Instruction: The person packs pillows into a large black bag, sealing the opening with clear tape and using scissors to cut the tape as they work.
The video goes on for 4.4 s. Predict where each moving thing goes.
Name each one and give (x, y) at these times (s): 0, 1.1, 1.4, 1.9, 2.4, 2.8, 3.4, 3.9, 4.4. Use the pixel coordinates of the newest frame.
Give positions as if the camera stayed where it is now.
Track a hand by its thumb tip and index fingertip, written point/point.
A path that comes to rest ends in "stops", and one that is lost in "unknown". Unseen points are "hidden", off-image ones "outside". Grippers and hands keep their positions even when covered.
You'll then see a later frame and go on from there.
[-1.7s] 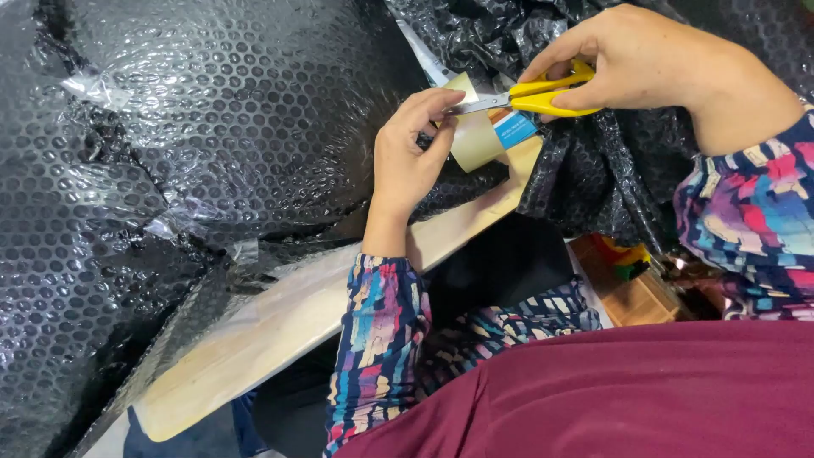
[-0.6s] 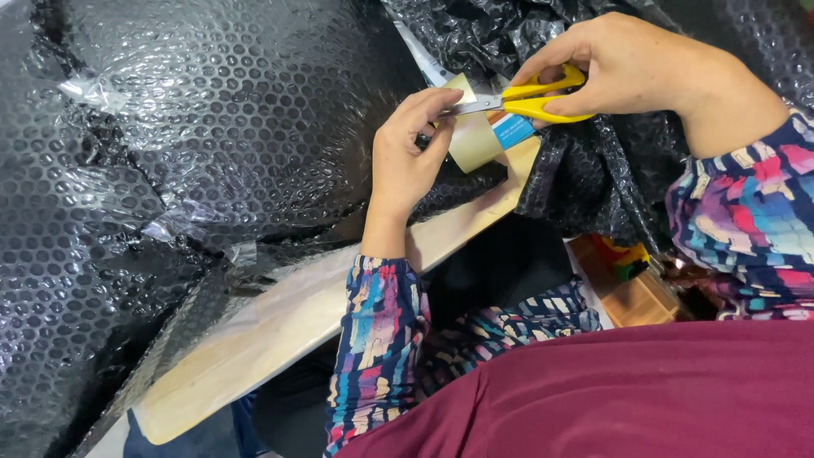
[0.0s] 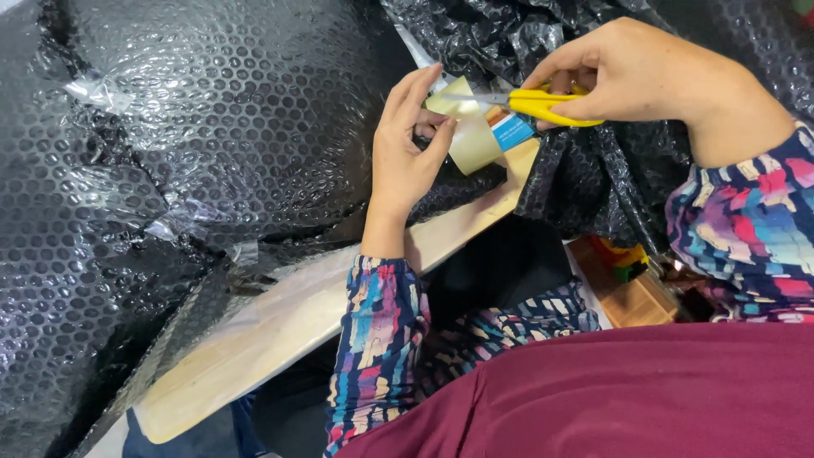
yellow-handled scissors: (524, 102) (504, 129) (505, 132) (520, 163) stops
left hand: (449, 120)/(440, 67) (445, 121)/(429, 69) (446, 121)/(426, 69) (446, 122)/(426, 69) (445, 123)/(426, 69) (445, 125)/(427, 71) (446, 118)/(421, 65) stops
right hand: (553, 112)/(530, 87) (519, 142)/(514, 125) (525, 131)/(524, 121) (528, 86)/(518, 93) (521, 81)/(517, 89) (490, 56)/(488, 67) (489, 44)/(490, 54) (479, 114)/(477, 126) (480, 151)/(491, 87)

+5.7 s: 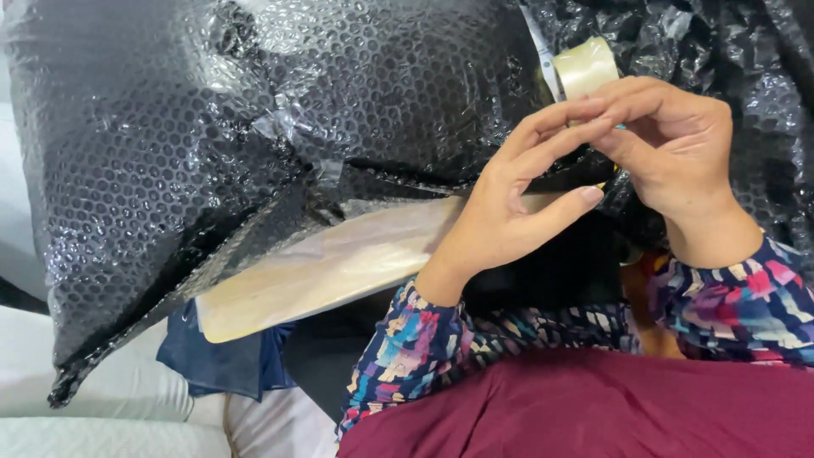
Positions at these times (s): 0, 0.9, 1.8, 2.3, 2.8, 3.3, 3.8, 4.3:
black bubble-wrap bag: (267, 127) (263, 121) (264, 117) (269, 114) (305, 118) (319, 115) (279, 111) (268, 121)
small piece of clear tape: hidden hidden (497, 125) (503, 118) (511, 113) (515, 109) (508, 118) (480, 125)
left hand: (597, 190)/(606, 123) (448, 184)/(441, 167) (481, 138)/(452, 122) (467, 132)/(472, 135) (272, 221)/(231, 208) (241, 232)/(237, 227) (487, 198)/(478, 148) (493, 192)/(480, 142)
right hand: (595, 133)/(598, 128) (534, 214)/(538, 145) (510, 121)/(522, 109) (517, 114)/(526, 119) (521, 104)/(532, 112) (526, 100)/(537, 108) (523, 108)/(533, 114) (491, 115)/(497, 115)

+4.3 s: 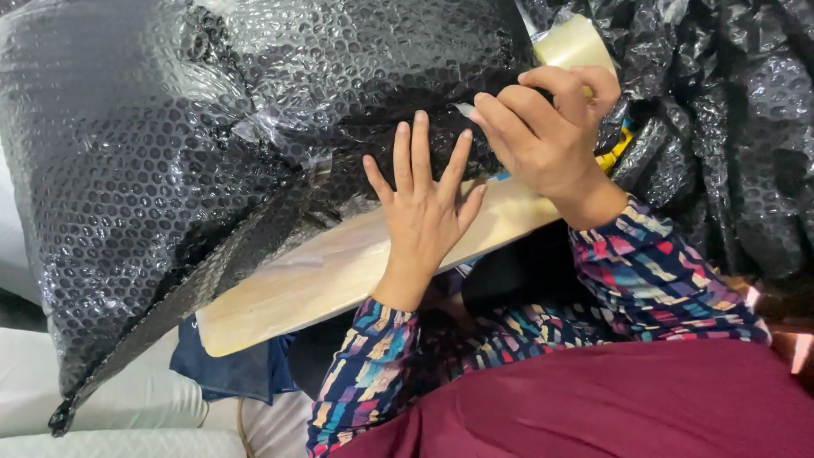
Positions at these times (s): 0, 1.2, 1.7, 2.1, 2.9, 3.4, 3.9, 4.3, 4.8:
roll of clear tape: (575, 51) (575, 51) (575, 51) (575, 51) (575, 51) (578, 57) (578, 60) (582, 61) (592, 67)
small piece of clear tape: (466, 111) (457, 96) (440, 114) (440, 117) (450, 126) (458, 122) stops
left hand: (489, 180)/(469, 129) (482, 179)/(469, 129) (480, 179)/(466, 133) (478, 178)/(465, 137) (479, 180)/(467, 134) (489, 182)/(477, 138) (502, 183)/(483, 128) (528, 179)/(519, 124) (569, 62)/(569, 27)
right hand: (475, 98)/(481, 98) (477, 89)/(475, 97) (454, 105)/(458, 108) (450, 113)/(457, 104) (493, 142)/(462, 134) (590, 85)/(594, 46) (593, 65)/(602, 21) (620, 62)/(624, 17) (630, 152)/(625, 148)

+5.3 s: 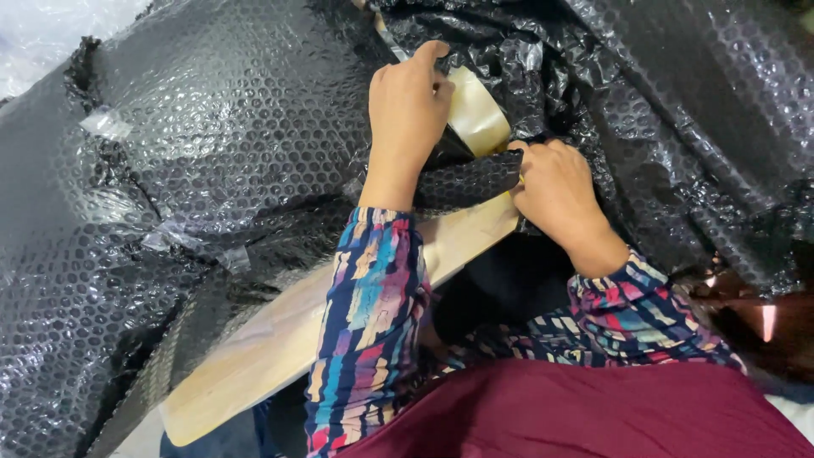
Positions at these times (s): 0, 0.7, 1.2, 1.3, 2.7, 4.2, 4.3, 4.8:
yellow-handled scissors: (520, 182) (526, 145) (313, 284) (305, 245) (279, 308) (262, 333) (259, 333) (244, 332)
roll of clear tape: (473, 112) (348, 243) (317, 317) (307, 323) (303, 332) (316, 337) (315, 334) (312, 330)
left hand: (439, 83)/(442, 48) (310, 191)/(288, 167) (294, 299)/(282, 295) (288, 301)/(269, 287) (315, 317)/(273, 285) (313, 324)/(294, 293) (313, 321)/(294, 290) (296, 312)/(288, 282)
right hand: (530, 182)/(508, 149) (538, 171)/(521, 137) (389, 247)/(358, 252) (364, 255)/(334, 207) (314, 297)/(286, 273) (312, 297)/(275, 293) (307, 295)/(273, 294) (316, 284)/(257, 299)

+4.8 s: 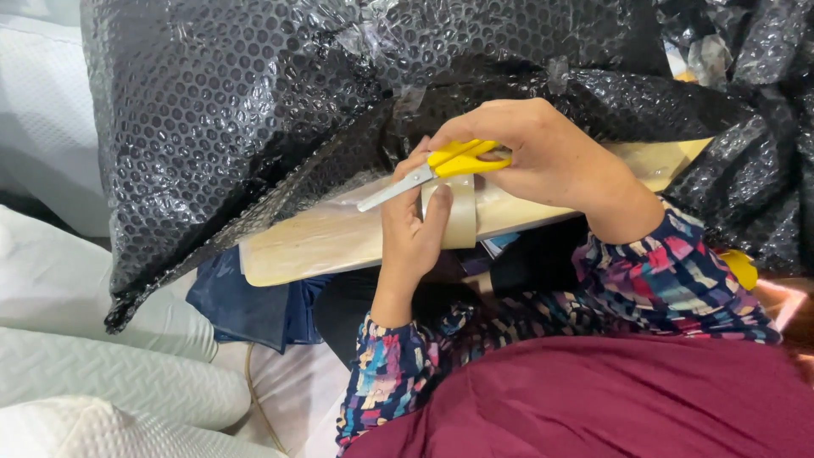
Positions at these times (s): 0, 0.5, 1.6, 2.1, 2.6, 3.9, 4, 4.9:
yellow-handled scissors: (441, 165) (444, 170) (475, 178) (483, 201) (468, 190) (568, 116) (577, 119) (568, 158)
roll of clear tape: (450, 211) (456, 213) (458, 209) (455, 202) (458, 210) (455, 201) (456, 200) (463, 196)
small piece of clear tape: hidden hidden hidden hidden hidden (519, 137) (529, 135) (528, 168)
left hand: (442, 186)/(443, 153) (449, 183)/(447, 162) (452, 185)/(452, 180) (449, 179)/(451, 178) (451, 179)/(451, 179) (444, 180)/(454, 184) (445, 175)/(455, 184) (455, 170)/(464, 170)
right hand: (486, 159)/(432, 149) (462, 164)/(439, 150) (477, 190)/(473, 156) (478, 191)/(476, 177) (474, 181)/(466, 166) (543, 126)/(556, 101) (553, 128)/(567, 103) (545, 168)/(559, 136)

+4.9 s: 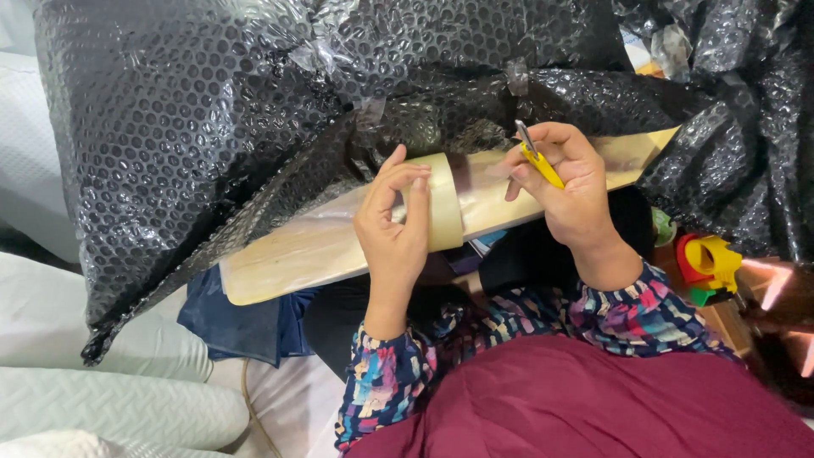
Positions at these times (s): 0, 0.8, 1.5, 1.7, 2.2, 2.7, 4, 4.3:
yellow-handled scissors: (535, 158) outside outside outside (544, 77) (399, 145) outside outside
roll of clear tape: (435, 201) outside (646, 27) (635, 5) stops
black bubble-wrap bag: (318, 92) (318, 92) (318, 92) (318, 92) (336, 69) (282, 72) stops
small piece of clear tape: (497, 169) outside outside outside (470, 110) (369, 171) (345, 85) (329, 117)
left hand: (422, 178)/(431, 176) outside outside outside (331, 154)/(306, 147) (386, 177)/(355, 147) (326, 94)/(305, 76) (314, 120)/(289, 106)
right hand: (515, 169)/(526, 136) outside outside outside (499, 103)/(533, 50) (380, 167)/(371, 131) (387, 3)/outside (340, 117)/(331, 73)

